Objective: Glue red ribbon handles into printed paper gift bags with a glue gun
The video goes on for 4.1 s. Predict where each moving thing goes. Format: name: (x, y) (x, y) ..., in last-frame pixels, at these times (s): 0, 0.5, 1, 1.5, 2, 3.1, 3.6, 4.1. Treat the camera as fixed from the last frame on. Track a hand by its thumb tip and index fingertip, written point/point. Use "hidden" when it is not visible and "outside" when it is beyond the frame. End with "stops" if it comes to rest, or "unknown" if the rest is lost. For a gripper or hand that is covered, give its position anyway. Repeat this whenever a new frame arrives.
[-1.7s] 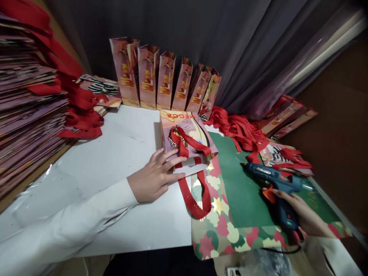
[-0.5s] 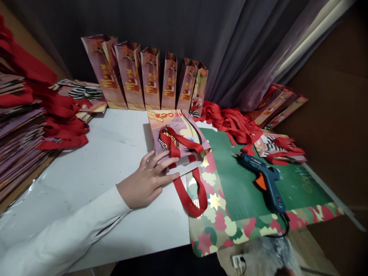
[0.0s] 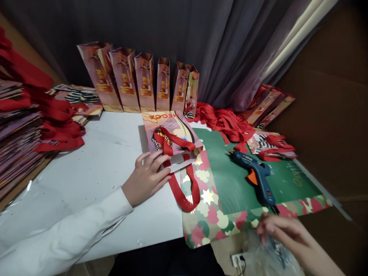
left hand: (169, 174)/(169, 172) (164, 164)/(168, 165) (174, 175)/(180, 176) (212, 188)/(231, 189) (315, 272)/(312, 216) (174, 168)/(172, 165) (165, 168)/(162, 168) (157, 160)/(161, 156)
right hand: (261, 225)/(257, 236) (201, 180)/(191, 168) (193, 173)/(184, 170) (202, 245)/(200, 204) (275, 200)/(248, 169) (178, 163)/(174, 159) (189, 162)/(185, 163) (187, 159)/(185, 159)

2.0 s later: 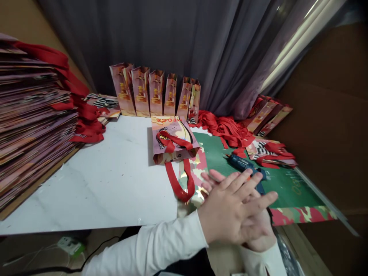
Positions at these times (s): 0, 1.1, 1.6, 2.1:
left hand: (277, 244)/(281, 201) (174, 165)/(173, 163) (167, 164)/(164, 165) (160, 157)/(164, 154)
right hand: (251, 187)/(233, 164) (178, 161)/(175, 158) (188, 162)/(185, 162) (186, 159)/(184, 159)

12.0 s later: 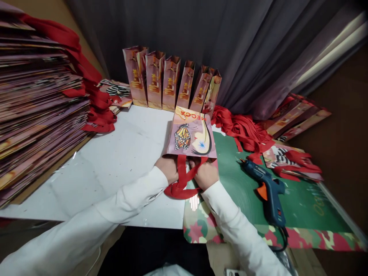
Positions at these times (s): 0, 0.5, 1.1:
right hand: (191, 163)/(194, 159) (192, 162)/(191, 163) (227, 167)/(226, 163)

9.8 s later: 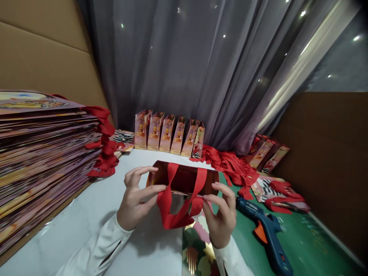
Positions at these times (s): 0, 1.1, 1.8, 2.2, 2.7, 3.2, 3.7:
pink butterfly gift bag with red handles: (183, 176) (180, 185) (182, 188) stops
left hand: (157, 188)/(164, 189) (154, 204)/(159, 204) (154, 207)/(159, 207) (154, 208)/(158, 207) (155, 209)/(158, 208) (154, 208)/(158, 207) (152, 208)/(158, 206)
right hand: (207, 199)/(204, 199) (200, 212)/(198, 213) (245, 221)/(243, 233) (222, 222)/(214, 208) (207, 219)/(199, 219) (221, 223)/(218, 226) (247, 222)/(241, 232)

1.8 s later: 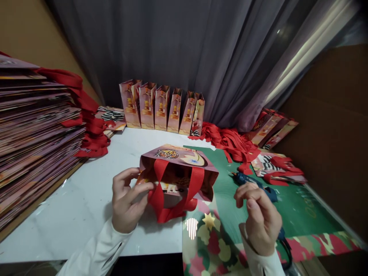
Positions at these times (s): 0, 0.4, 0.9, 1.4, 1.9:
right hand: (248, 200)/(245, 211) (222, 200)/(214, 188) (206, 197)/(197, 198) (221, 201)/(218, 205) (250, 201)/(243, 210)

